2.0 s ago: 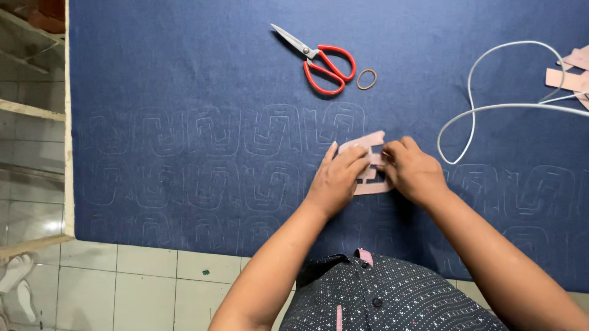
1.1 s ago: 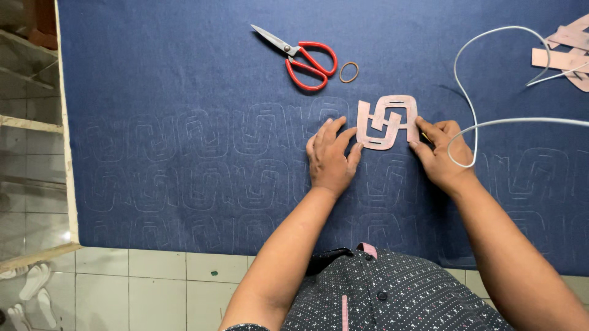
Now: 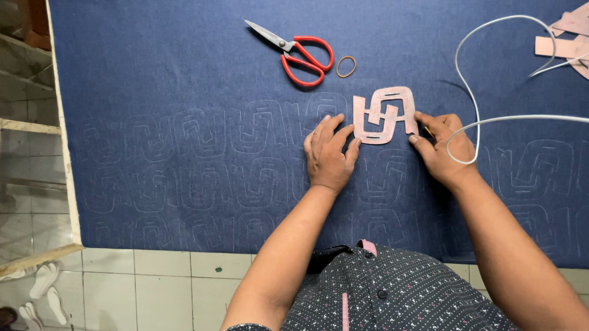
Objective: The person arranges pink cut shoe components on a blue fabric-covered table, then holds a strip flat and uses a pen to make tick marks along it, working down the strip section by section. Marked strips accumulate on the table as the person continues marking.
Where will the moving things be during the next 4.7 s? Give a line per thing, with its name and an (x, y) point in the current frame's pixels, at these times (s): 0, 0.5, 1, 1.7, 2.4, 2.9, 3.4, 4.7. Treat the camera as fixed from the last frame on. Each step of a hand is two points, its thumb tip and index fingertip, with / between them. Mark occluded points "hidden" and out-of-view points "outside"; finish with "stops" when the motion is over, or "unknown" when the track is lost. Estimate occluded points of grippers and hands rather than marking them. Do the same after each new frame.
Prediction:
pink interlocking U-shaped template: (384, 115) (384, 115) (371, 106) (360, 97) (349, 107) (359, 102) (360, 100) (369, 98)
thin gold pen refill: (429, 131) (428, 131) (419, 125) (377, 102) (332, 77) (354, 81) (350, 103) (384, 84)
left hand: (359, 141)/(353, 126) (359, 141)/(352, 125) (343, 137)/(339, 113) (357, 133)/(353, 136) (332, 125)/(333, 120) (341, 123)/(340, 114) (342, 122)/(342, 111) (344, 121)/(356, 105)
right hand: (410, 137)/(415, 112) (410, 138)/(415, 112) (403, 135)/(409, 108) (316, 109)/(321, 109) (322, 71)/(326, 69) (346, 78)/(347, 76) (345, 102)/(347, 101) (373, 80)/(379, 77)

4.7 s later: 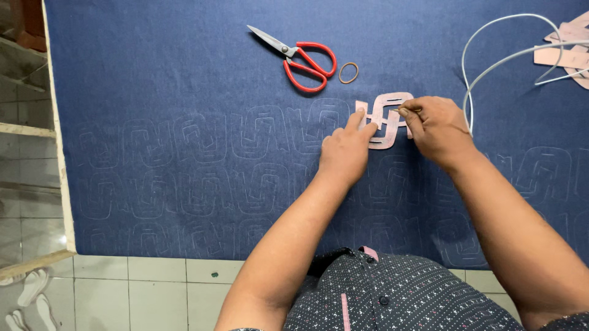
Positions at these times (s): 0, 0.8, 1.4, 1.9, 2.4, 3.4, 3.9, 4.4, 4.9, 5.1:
pink interlocking U-shaped template: (386, 120) (383, 119) (378, 114) (376, 118) (377, 148) (374, 133) (374, 132) (367, 132) stops
thin gold pen refill: (405, 110) (403, 135) (369, 124) (374, 105) (376, 146) (402, 155) (400, 141) (373, 122) (369, 139) (368, 146)
left hand: (359, 145)/(371, 127) (359, 141)/(359, 125) (359, 140)/(353, 124) (358, 138)/(354, 125) (375, 159)/(377, 148) (366, 152)/(373, 138) (362, 155)/(370, 139) (350, 152)/(357, 139) (343, 151)/(350, 129) (346, 153)/(351, 129)
right hand: (394, 106)/(399, 102) (396, 137)/(396, 133) (361, 125)/(364, 121) (365, 105)/(367, 102) (356, 134)/(358, 131) (398, 154)/(398, 151) (394, 140)/(394, 137) (361, 117)/(364, 114) (361, 136)/(363, 133) (361, 146)/(361, 143)

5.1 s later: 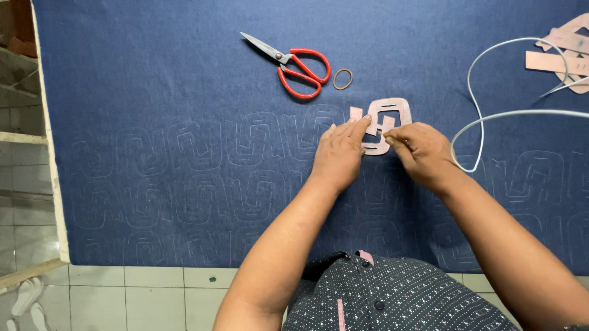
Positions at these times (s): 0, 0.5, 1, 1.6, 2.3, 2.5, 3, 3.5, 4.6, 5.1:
pink interlocking U-shaped template: (380, 126) (381, 127) (381, 127) (383, 126) (306, 192) stops
thin gold pen refill: (394, 136) (391, 140) (394, 145) (420, 107) (456, 182) (440, 186) (430, 151) (434, 147) (274, 121) (281, 138)
left hand: (363, 148)/(369, 116) (362, 151)/(368, 119) (364, 150)/(369, 118) (363, 152)/(385, 134) (240, 238)/(219, 216) (181, 241)/(150, 230) (167, 223)/(139, 215) (183, 216)/(155, 208) (167, 213)/(140, 206) (166, 213)/(139, 207)
right hand: (385, 136)/(385, 132) (382, 141)/(382, 137) (389, 144)/(391, 141) (407, 96)/(407, 96) (443, 168)/(422, 176) (424, 178)/(424, 169) (409, 145)/(414, 141) (418, 144)/(421, 142) (261, 117)/(260, 113) (266, 141)/(267, 138)

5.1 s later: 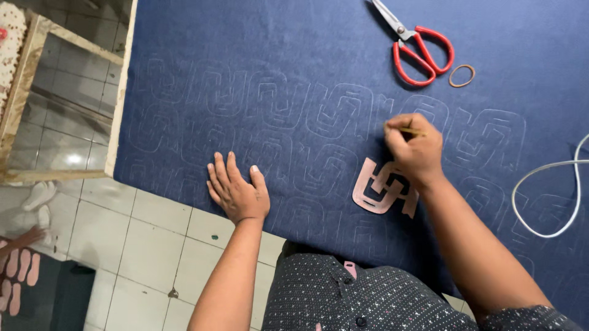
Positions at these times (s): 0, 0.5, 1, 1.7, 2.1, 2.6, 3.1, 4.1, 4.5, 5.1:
thin gold pen refill: (407, 131) (392, 141) (362, 108) (306, 79) (304, 80) (244, 101) (159, 65) (98, 26) (86, 9) (110, 25)
left hand: (254, 168)/(229, 153) (256, 167)/(230, 152) (251, 166)/(225, 150) (242, 160)/(215, 145) (240, 161)/(214, 144) (229, 169)/(201, 151) (106, 135)/(86, 113) (51, 106)/(34, 86) (49, 104)/(35, 85) (48, 117)/(29, 95)
right hand: (389, 128)/(391, 125) (380, 141)/(379, 135) (345, 104)/(348, 101) (291, 73)/(293, 69) (293, 74)/(292, 71) (232, 102)/(234, 99) (149, 68)/(148, 63) (92, 28)/(87, 22) (82, 8)/(78, 4) (103, 27)/(105, 25)

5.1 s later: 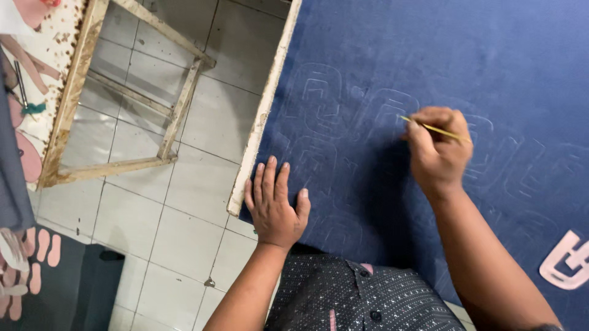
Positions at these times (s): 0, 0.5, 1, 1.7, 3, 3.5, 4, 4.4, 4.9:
thin gold pen refill: (433, 129) (531, 310) hidden hidden hidden hidden hidden hidden hidden
left hand: (302, 190)/(283, 165) (328, 227)/(312, 200) (243, 260)/(227, 236) outside outside outside outside outside outside
right hand: (414, 124)/(421, 124) (530, 311)/(515, 298) outside outside outside outside outside outside unknown

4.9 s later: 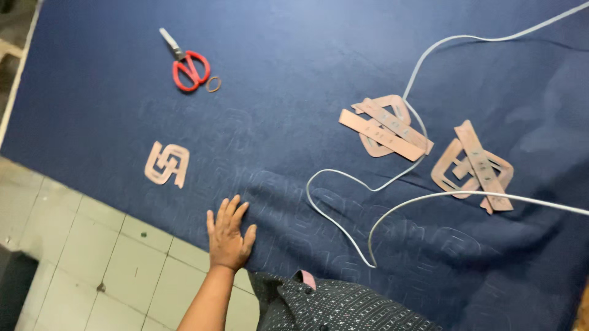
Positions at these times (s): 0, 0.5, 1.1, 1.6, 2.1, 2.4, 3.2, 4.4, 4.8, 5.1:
thin gold pen refill: hidden hidden hidden hidden hidden hidden hidden (247, 142) (271, 151) (273, 154)
pink slotted strip with notched end: (394, 124) (394, 124) (394, 124) (394, 124) (382, 126) (429, 144) (245, 292) (266, 124) (285, 130) (287, 132)
pink slotted strip with square ends: (381, 135) (381, 135) (381, 135) (381, 135) (377, 130) (425, 148) (410, 163) stops
pink slotted strip with dark scribbles: (483, 165) (483, 165) (471, 165) (472, 156) (472, 154) (472, 154) (472, 154) hidden hidden hidden
left hand: (256, 224)/(246, 199) (249, 222)/(240, 198) (244, 227)/(232, 201) (243, 228)/(231, 201) (243, 227)/(229, 199) (243, 229)/(230, 201) (200, 231)/(213, 209) (230, 144)/(237, 114) (249, 150)/(257, 120) (250, 151)/(258, 124)

